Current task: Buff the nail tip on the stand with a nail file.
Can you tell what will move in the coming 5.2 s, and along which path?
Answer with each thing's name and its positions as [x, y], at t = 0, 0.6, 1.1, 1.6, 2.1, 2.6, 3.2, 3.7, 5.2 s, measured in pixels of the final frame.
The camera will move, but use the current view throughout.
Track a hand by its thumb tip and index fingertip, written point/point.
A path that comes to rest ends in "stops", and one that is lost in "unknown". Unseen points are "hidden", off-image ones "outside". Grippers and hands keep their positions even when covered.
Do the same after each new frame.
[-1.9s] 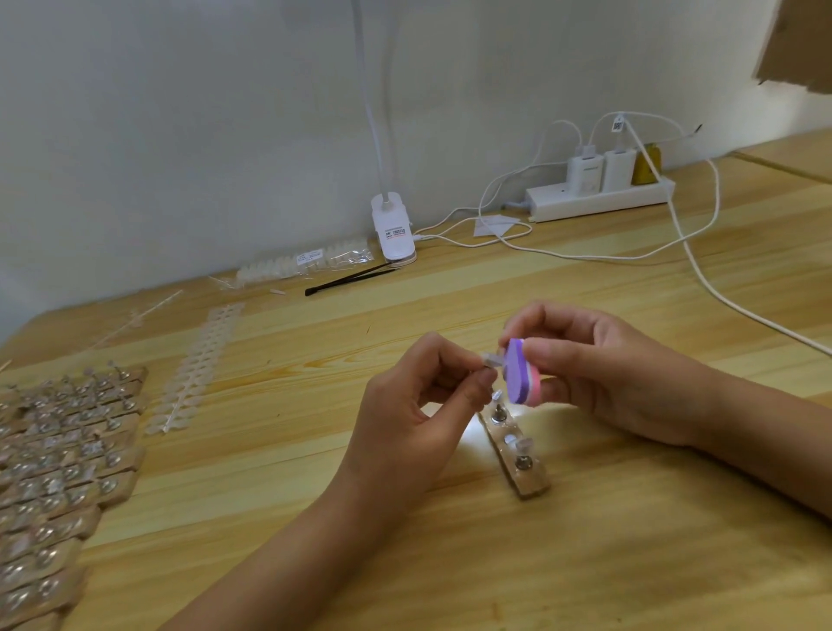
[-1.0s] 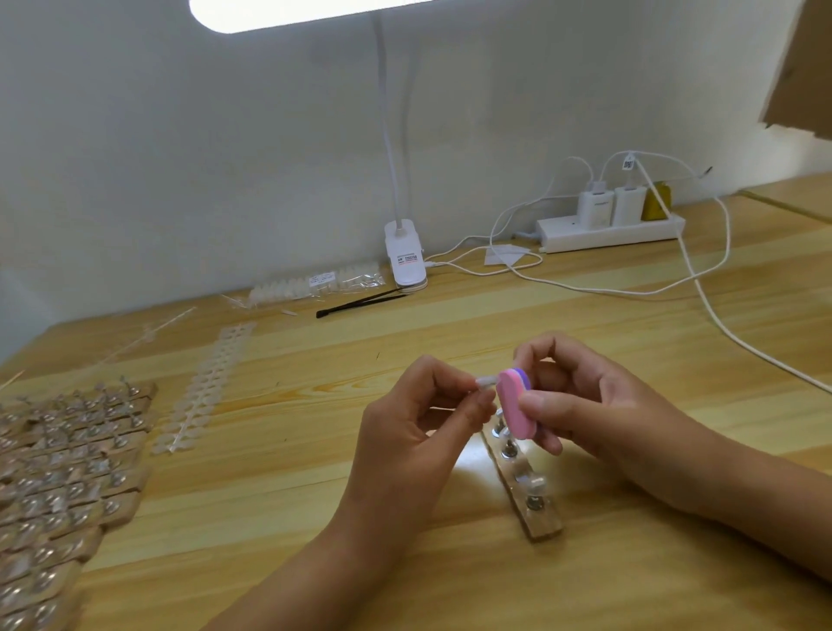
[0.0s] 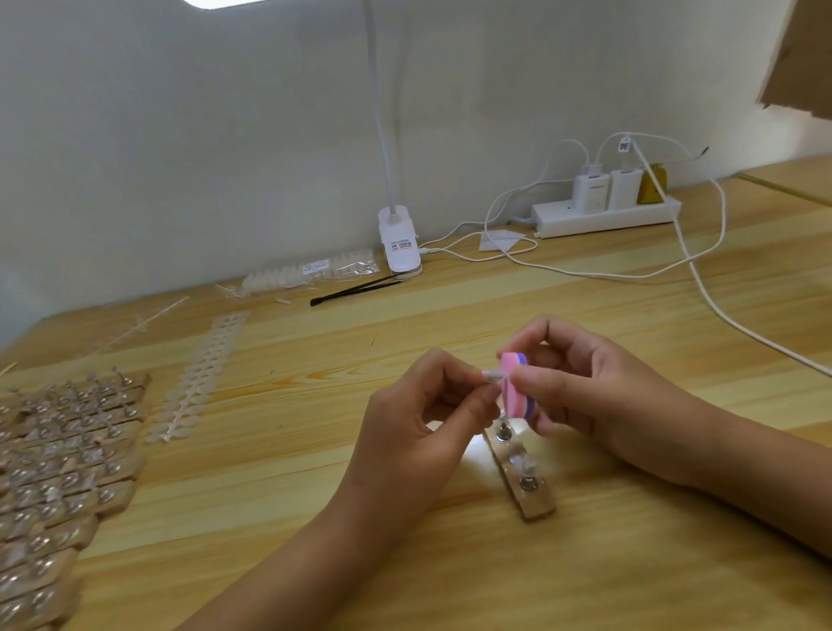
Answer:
pink and purple nail buffer: [516, 385] [527, 339] [519, 376] [536, 347] [528, 357] [541, 340] [515, 340] [506, 368] [507, 392]
nail tip on metal stand: [493, 376] [472, 358] [493, 373] [516, 395] [508, 388] [482, 361] [482, 362] [479, 362] [488, 370]
left hand: [496, 394]/[491, 391] [477, 379]/[474, 375] [493, 392]/[491, 388] [508, 403]/[514, 398] [502, 400]/[509, 397] [490, 377]/[490, 380] [491, 380]/[490, 373] [491, 380]/[487, 375] [500, 389]/[487, 385]
right hand: [504, 379]/[501, 364] [531, 358]/[505, 335] [515, 372]/[505, 351] [527, 338]/[531, 339] [525, 351]/[521, 348] [527, 362]/[544, 322] [506, 368]/[516, 338] [499, 394]/[504, 352] [503, 406]/[506, 363]

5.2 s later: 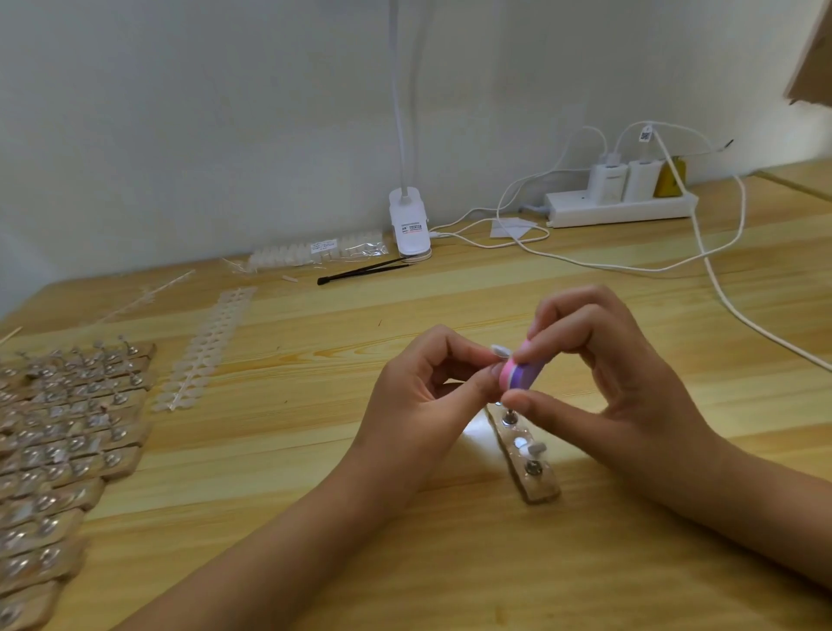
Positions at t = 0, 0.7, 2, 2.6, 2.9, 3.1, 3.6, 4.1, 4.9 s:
pink and purple nail buffer: [519, 375] [534, 339] [516, 385] [531, 351] [545, 327] [530, 369] [527, 381] [510, 398] [516, 395]
nail tip on metal stand: [501, 353] [508, 355] [507, 361] [502, 356] [513, 364] [513, 363] [511, 362] [505, 361] [504, 361]
left hand: [511, 372]/[498, 368] [510, 371]/[508, 370] [503, 377]/[501, 370] [501, 373]/[497, 367] [508, 380]/[506, 377] [508, 381]/[511, 372] [504, 377]/[504, 371] [494, 370]/[489, 369] [499, 375]/[493, 372]
right hand: [515, 388]/[520, 346] [527, 366]/[541, 327] [509, 406]/[533, 367] [518, 386]/[544, 347] [538, 359]/[560, 317] [523, 396]/[537, 355] [516, 406]/[539, 368] [502, 415]/[527, 378] [508, 415]/[531, 375]

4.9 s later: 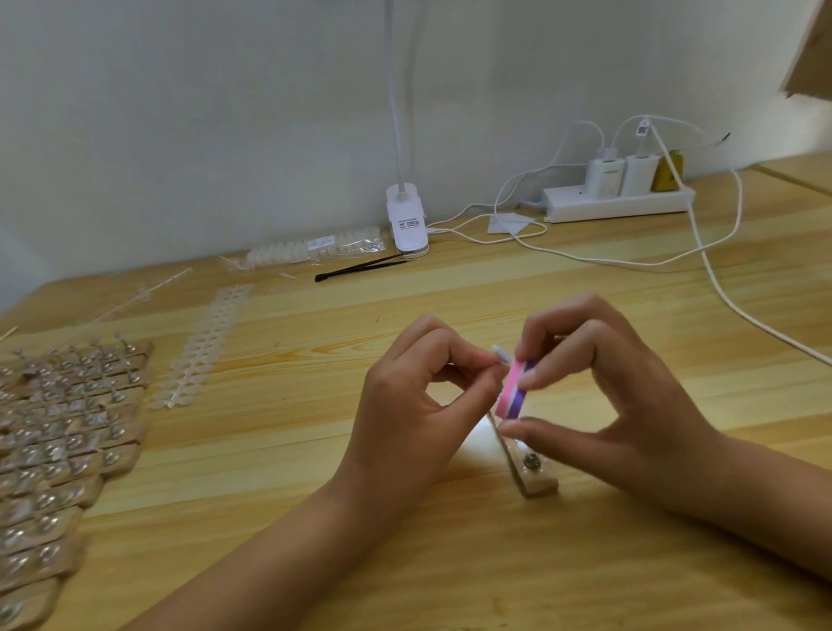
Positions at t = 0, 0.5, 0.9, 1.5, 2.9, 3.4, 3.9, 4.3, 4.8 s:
pink and purple nail buffer: [514, 389] [559, 298] [555, 296] [539, 332] [520, 373] [568, 287] [565, 290] [564, 291] [556, 300]
nail tip on metal stand: [502, 355] [512, 362] [504, 345] [506, 350] [481, 336] [526, 417] stops
nail tip on metal stand: [532, 458] [532, 458] [532, 458] [532, 458] [532, 458] [532, 458] [532, 458] [532, 458] [566, 455]
left hand: [497, 370]/[491, 367] [508, 371]/[503, 367] [505, 361]/[512, 342] [505, 367]/[511, 356] [492, 358]/[483, 360] [516, 422]/[519, 416] [522, 419]/[518, 421] [522, 433]/[527, 422] [554, 441]/[541, 438]
right hand: [506, 409]/[529, 369] [559, 318]/[572, 287] [556, 325]/[563, 279] [536, 359]/[542, 310] [518, 394]/[516, 349] [582, 278]/[568, 273] [583, 281]/[566, 275] [581, 281]/[564, 276] [565, 296]/[550, 286]

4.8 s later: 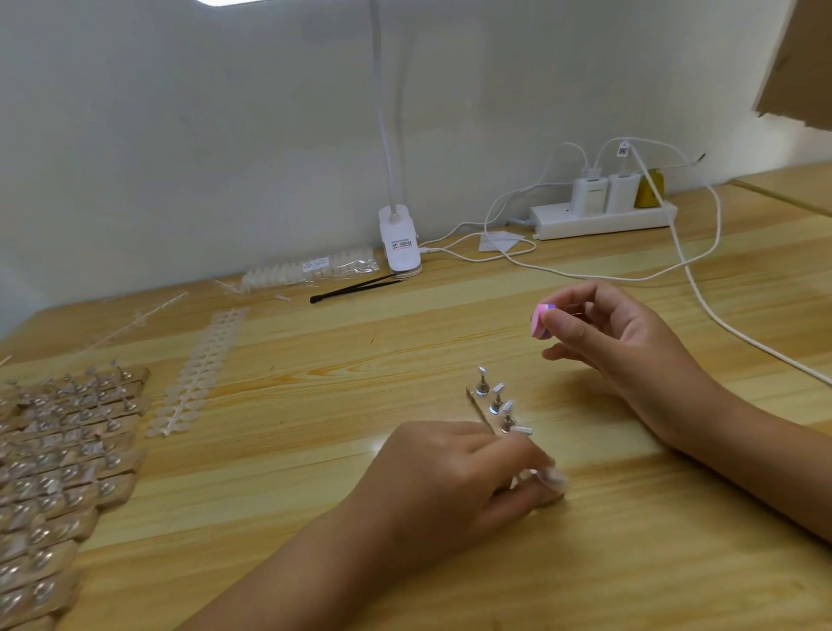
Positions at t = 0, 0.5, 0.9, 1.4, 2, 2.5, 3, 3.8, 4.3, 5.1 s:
pink and purple nail buffer: [543, 320] [541, 319] [513, 366] [507, 375] [514, 375] [517, 373] [512, 380] [511, 381] [514, 369] [510, 359]
nail tip on metal stand: [554, 477] [483, 361] [483, 365] [476, 364] [486, 367] [487, 373] [480, 367] [476, 365] [480, 368] [497, 377]
left hand: [546, 460]/[534, 456] [485, 379]/[493, 361] [488, 382]/[491, 371] [485, 380]/[486, 376] [481, 384]/[493, 371] [493, 385]/[496, 389] [484, 383]/[490, 385] [482, 384]/[486, 390] [485, 384]/[485, 390] [495, 393]/[498, 397]
right hand: [551, 317]/[538, 307] [553, 326]/[536, 304] [513, 389]/[510, 349] [511, 392]/[503, 353] [515, 389]/[510, 350] [519, 384]/[512, 350] [514, 391]/[507, 353] [516, 389]/[507, 356] [525, 375]/[507, 349] [522, 369]/[505, 340]

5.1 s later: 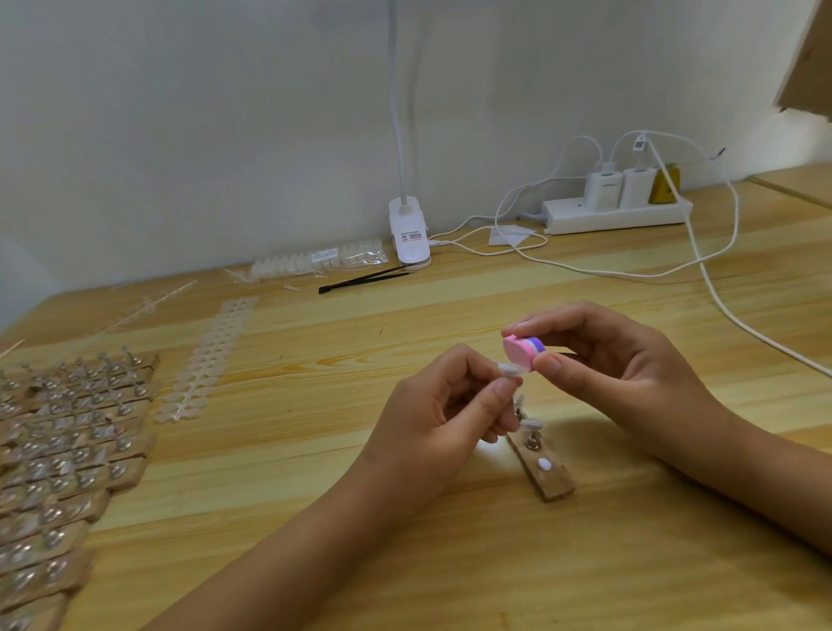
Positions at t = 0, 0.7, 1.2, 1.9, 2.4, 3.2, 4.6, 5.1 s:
pink and purple nail buffer: [523, 351] [520, 354] [520, 354] [530, 337] [522, 380] [516, 390] [517, 387] [511, 396]
left hand: [506, 385]/[510, 390] [504, 381]/[503, 390] [505, 379]/[503, 389] [510, 379]/[522, 367] [500, 376]/[500, 366] [499, 374]/[501, 376] [500, 374]/[493, 371] [500, 375]/[491, 372]
right hand: [535, 362]/[518, 332] [533, 368]/[515, 335] [534, 356]/[516, 335] [544, 348]/[529, 323] [523, 401]/[520, 351] [515, 411]/[532, 366] [516, 405]/[529, 359] [511, 415]/[522, 369]

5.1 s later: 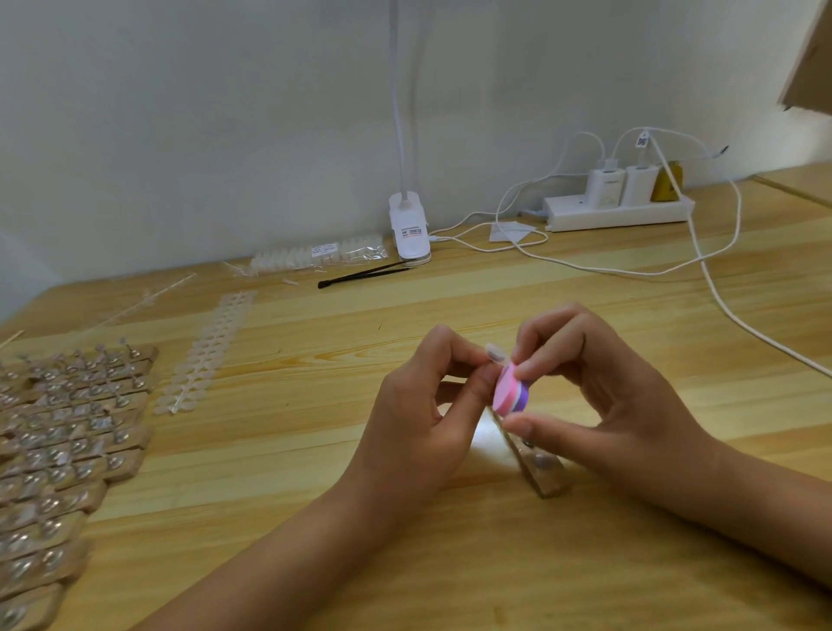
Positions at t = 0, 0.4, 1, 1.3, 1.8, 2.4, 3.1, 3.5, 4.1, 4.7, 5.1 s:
pink and purple nail buffer: [510, 392] [525, 353] [517, 378] [521, 364] [538, 333] [519, 378] [523, 383] [550, 351] [564, 362] stops
nail tip on metal stand: [497, 354] [497, 353] [497, 356] [496, 354] [503, 354] [503, 360] [506, 366] [507, 360] [516, 365] stops
left hand: [498, 370]/[490, 367] [495, 369]/[489, 369] [498, 372]/[490, 372] [495, 373]/[486, 374] [506, 370]/[503, 358] [503, 369]/[502, 363] [500, 377]/[501, 367] [506, 373]/[503, 368] [502, 378]/[516, 367] [502, 379]/[515, 370] [502, 379]/[514, 375]
right hand: [509, 410]/[521, 364] [527, 379]/[534, 342] [514, 396]/[522, 350] [519, 377]/[528, 343] [538, 360]/[541, 311] [515, 402]/[529, 349] [515, 403]/[524, 354] [538, 367]/[532, 352] [520, 383]/[504, 347] [516, 391]/[513, 353] [523, 381]/[528, 344]

